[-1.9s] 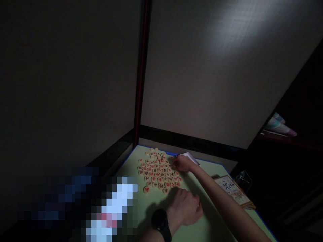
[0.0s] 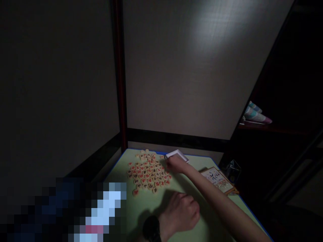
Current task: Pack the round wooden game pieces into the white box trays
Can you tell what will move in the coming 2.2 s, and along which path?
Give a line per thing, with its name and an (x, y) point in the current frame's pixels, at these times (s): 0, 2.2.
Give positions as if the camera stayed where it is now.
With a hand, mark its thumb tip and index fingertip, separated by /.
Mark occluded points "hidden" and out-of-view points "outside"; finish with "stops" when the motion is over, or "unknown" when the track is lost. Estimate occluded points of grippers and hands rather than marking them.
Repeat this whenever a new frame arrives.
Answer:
right hand: (171, 167)/(169, 169) (164, 163)/(161, 163)

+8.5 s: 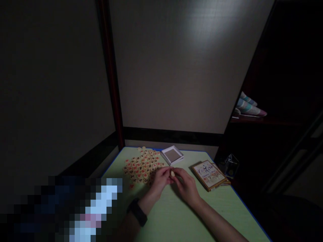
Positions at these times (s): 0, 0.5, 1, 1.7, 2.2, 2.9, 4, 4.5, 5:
round wooden game piece: (173, 174) (176, 173) (174, 180) (169, 186) (163, 188) (158, 182) hidden hidden hidden
left hand: (174, 169)/(174, 169) (164, 169)/(164, 170) (125, 176)/(127, 178) (124, 177)/(126, 176) (129, 189)/(129, 187) (138, 189)/(138, 188) unknown
right hand: (174, 176)/(170, 172) (175, 175)/(176, 172) (169, 182)/(172, 182) (166, 189)/(166, 188) (162, 190)/(160, 188) (159, 185)/(157, 183) (138, 150)/(136, 152) (136, 152)/(134, 153) (135, 150)/(132, 148)

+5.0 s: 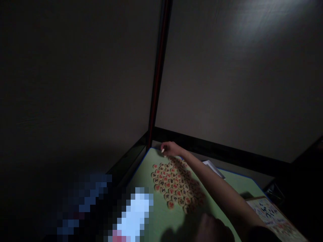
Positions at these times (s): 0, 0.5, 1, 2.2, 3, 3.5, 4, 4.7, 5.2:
round wooden game piece: (163, 151) (205, 175) (216, 191) hidden hidden hidden hidden hidden hidden
left hand: outside/(240, 236) (197, 178)/(198, 177) (211, 190)/(207, 186) (147, 169)/(150, 169) unknown
right hand: (163, 155)/(161, 152) (203, 180)/(204, 174) (215, 195)/(216, 194) (210, 195)/(204, 194) (214, 202)/(200, 190) stops

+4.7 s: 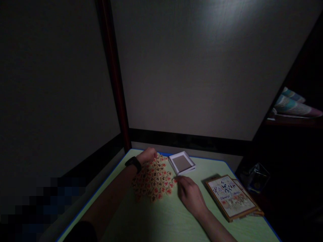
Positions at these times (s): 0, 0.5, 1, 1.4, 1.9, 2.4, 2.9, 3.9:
white box tray: (182, 162) (182, 162) (182, 162) (182, 162) (182, 162) (182, 162) (193, 167) (192, 167)
left hand: (153, 160)/(156, 159) (151, 154)/(155, 153) (145, 157)/(149, 157) (148, 157)/(154, 156) (150, 155)/(155, 156) (172, 173)/(176, 171) (177, 189)/(179, 180) (171, 186)/(176, 176)
right hand: (183, 186)/(174, 181) (183, 187)/(173, 181) (182, 186)/(174, 181) (182, 186)/(174, 181) (182, 186)/(173, 181) (185, 181)/(180, 169) (188, 179)/(186, 176) (164, 160)/(165, 158)

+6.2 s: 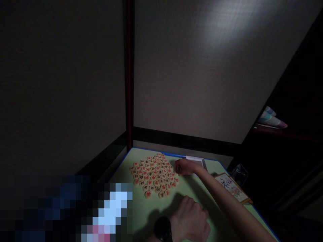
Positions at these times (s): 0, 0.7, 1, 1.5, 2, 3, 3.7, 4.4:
white box tray: (197, 163) (197, 163) (197, 167) (203, 179) (197, 200) (200, 204) (203, 214) (199, 212)
white box tray: hidden hidden hidden (201, 171) (201, 171) (201, 171) (201, 171) (193, 172)
left hand: (206, 228)/(202, 222) (203, 222)/(198, 219) (201, 217)/(197, 218) (180, 186)/(178, 190) (160, 201)/(156, 194) (169, 204)/(163, 206) (193, 211)/(184, 211) (188, 202)/(183, 201)
right hand: (182, 176)/(176, 173) (211, 170)/(206, 169) (203, 175)/(198, 175) (211, 192)/(207, 191) (204, 211)/(201, 210) (194, 216)/(195, 221) (202, 197)/(196, 194) (186, 157)/(184, 159)

